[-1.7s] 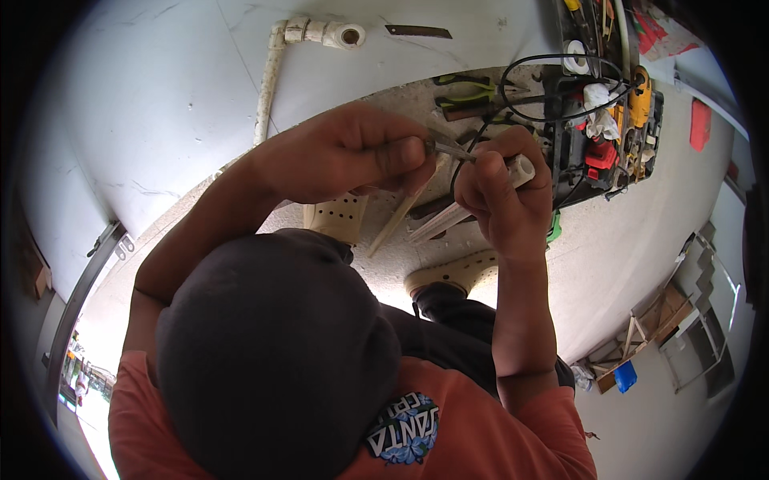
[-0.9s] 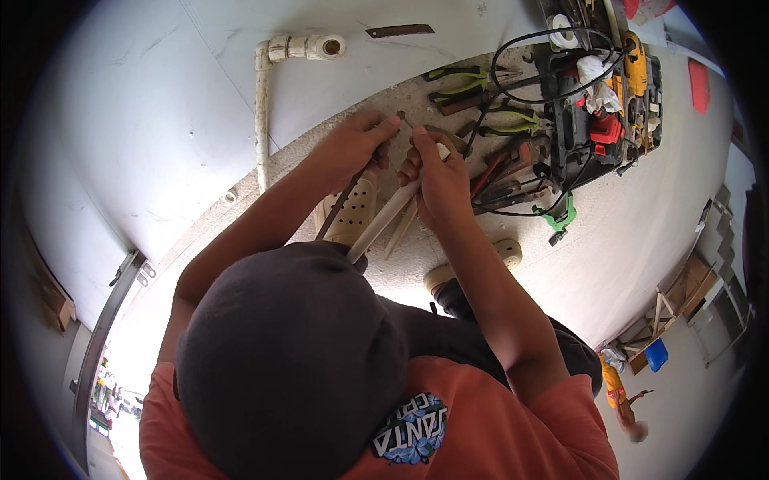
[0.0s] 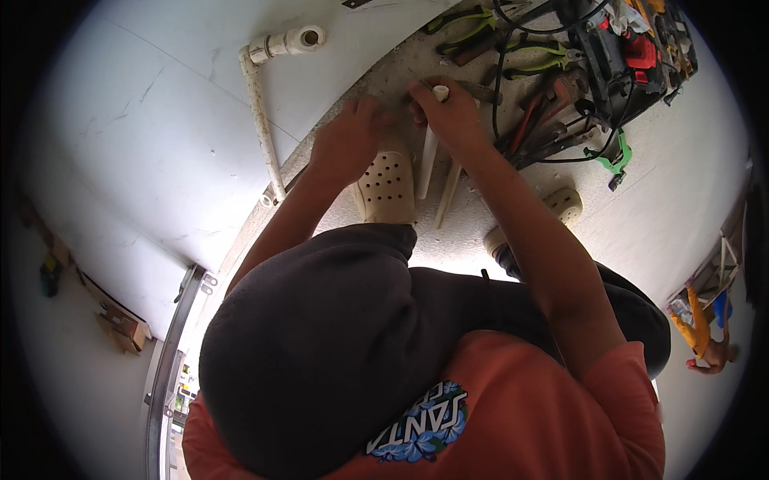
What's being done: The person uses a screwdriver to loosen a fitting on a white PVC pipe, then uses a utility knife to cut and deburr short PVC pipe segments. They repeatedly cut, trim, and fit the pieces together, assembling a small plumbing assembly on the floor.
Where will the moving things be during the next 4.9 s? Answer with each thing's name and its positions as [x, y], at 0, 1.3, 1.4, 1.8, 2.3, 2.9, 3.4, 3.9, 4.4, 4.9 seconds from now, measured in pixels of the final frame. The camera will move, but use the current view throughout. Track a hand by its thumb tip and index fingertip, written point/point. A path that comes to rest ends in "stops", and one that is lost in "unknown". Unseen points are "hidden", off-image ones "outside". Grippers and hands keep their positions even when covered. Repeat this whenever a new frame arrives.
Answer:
short white PVC pipe: [430, 146] [433, 157] [434, 156] [422, 148] [416, 145] [390, 144] [374, 124] [372, 121] [375, 115] [375, 110]
long hacksaw blade: hidden [379, 75] [376, 76] [378, 76] [379, 73] [378, 74] [374, 107] stops
wooden-handled hammer: [453, 178] [453, 178] [453, 178] [453, 178] [453, 178] [453, 178] [453, 178] [458, 138] [476, 149] [460, 139]
left hand: [384, 122]/[373, 104] [368, 98]/[363, 87] [366, 95]/[360, 90] [365, 91]/[360, 89] [355, 87]/[356, 86] [355, 83]/[353, 79] [367, 144]/[356, 140] [365, 139]/[341, 152] [372, 130]/[351, 143] [372, 124]/[353, 145]
right hand: [411, 87]/[414, 88] [405, 102]/[411, 101] [405, 105]/[410, 106] [403, 93]/[400, 103] [405, 82]/[405, 90] [404, 79]/[400, 88] [390, 83]/[373, 102] [446, 145]/[464, 147] [464, 138]/[449, 165] [463, 129]/[430, 158]

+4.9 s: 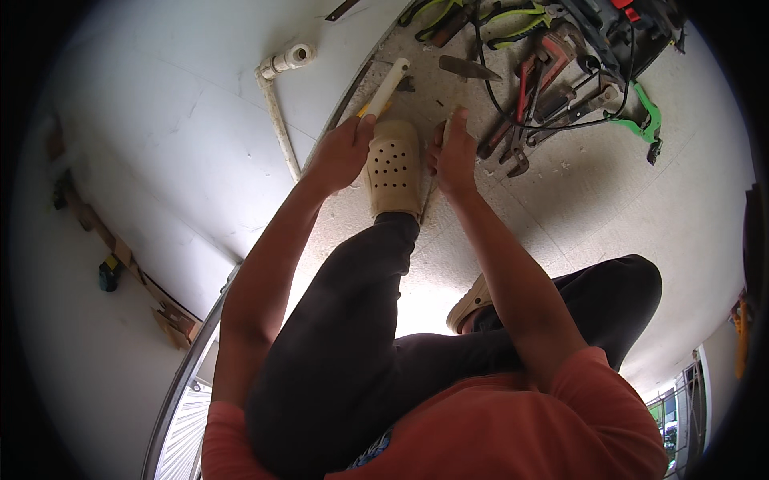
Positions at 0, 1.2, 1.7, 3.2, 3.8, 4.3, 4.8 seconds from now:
short white PVC pipe: [376, 104] [342, 113] [336, 125] [354, 131] [365, 129] [393, 136] [387, 127]
long hacksaw blade: [347, 98] [347, 98] [347, 98] [363, 107] [353, 133] [345, 154] [344, 140]
wooden-handled hammer: [454, 115] [438, 96] [459, 120] hidden hidden hidden hidden
left hand: [372, 115]/[364, 139] [335, 95]/[349, 131] [325, 107]/[340, 140] [343, 134]/[351, 174] [354, 133]/[358, 169] [388, 143]/[389, 169] [382, 125]/[379, 171]
right hand: [461, 108]/[438, 144] [445, 88]/[440, 129] [462, 117]/[478, 105] [411, 78]/[410, 73] [415, 76]/[411, 73] [429, 76]/[424, 79] [449, 74]/[446, 75]

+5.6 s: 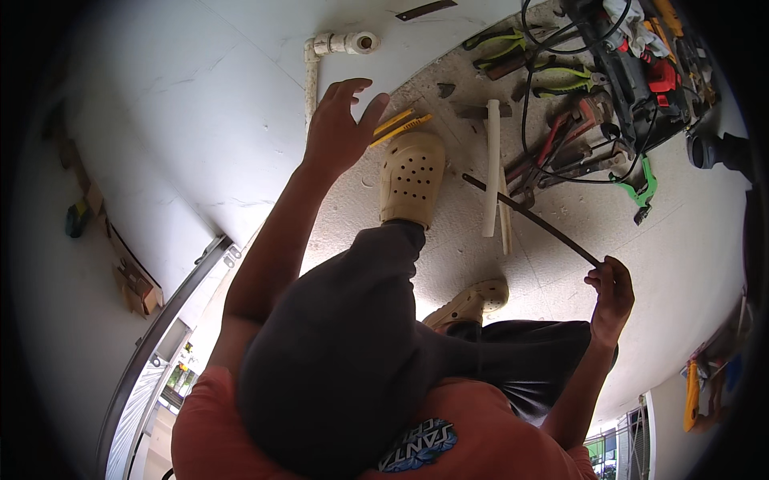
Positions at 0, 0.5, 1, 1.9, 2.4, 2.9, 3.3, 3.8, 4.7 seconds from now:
long hacksaw blade: [535, 220] [573, 189] [454, 58] [423, 57] [421, 61] [420, 57] [412, 46] [400, 32] [398, 27]
white PVC pipe assembly with elbow fittings: [314, 49] [314, 49] [314, 49] [340, 40] [347, 28] [345, 24] [343, 22] [334, 16] [331, 14]
left hand: [389, 100]/[368, 81] [496, 84]/[510, 116] [477, 64]/[495, 85] [367, 42]/[339, 47] [392, 36]/[352, 22] [384, 25]/[353, 26] [382, 21]/[351, 26] [373, 13]/[345, 17] [367, 11]/[338, 18]
right hand: [606, 268]/[604, 258] [561, 267]/[573, 247] [481, 113]/[477, 107] [467, 124]/[454, 81] [459, 130]/[449, 84] [452, 120]/[444, 77] [449, 102]/[436, 60] [439, 91]/[426, 51] [436, 93]/[424, 50]

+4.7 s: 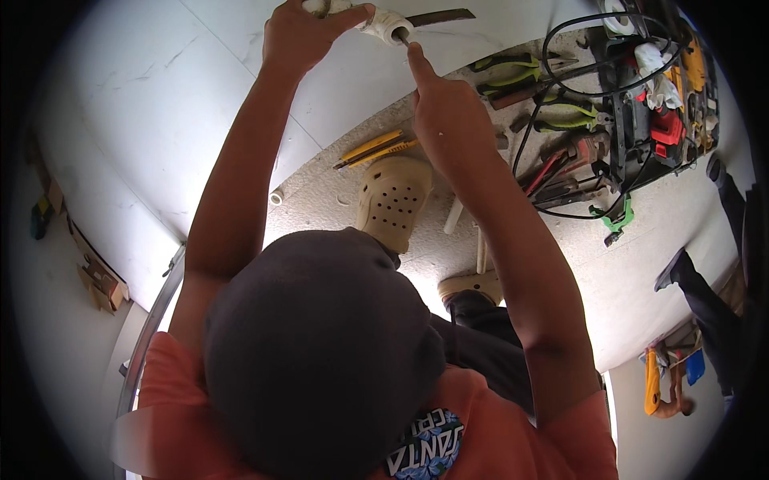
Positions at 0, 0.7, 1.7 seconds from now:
white PVC pipe assembly with elbow fittings: [317, 7] [315, 4] [337, 7]
left hand: [363, 8]/[323, 10] [356, 3]/[320, 8] outside
right hand: [432, 120]/[425, 65] [427, 104]/[420, 52] [430, 94]/[423, 49]

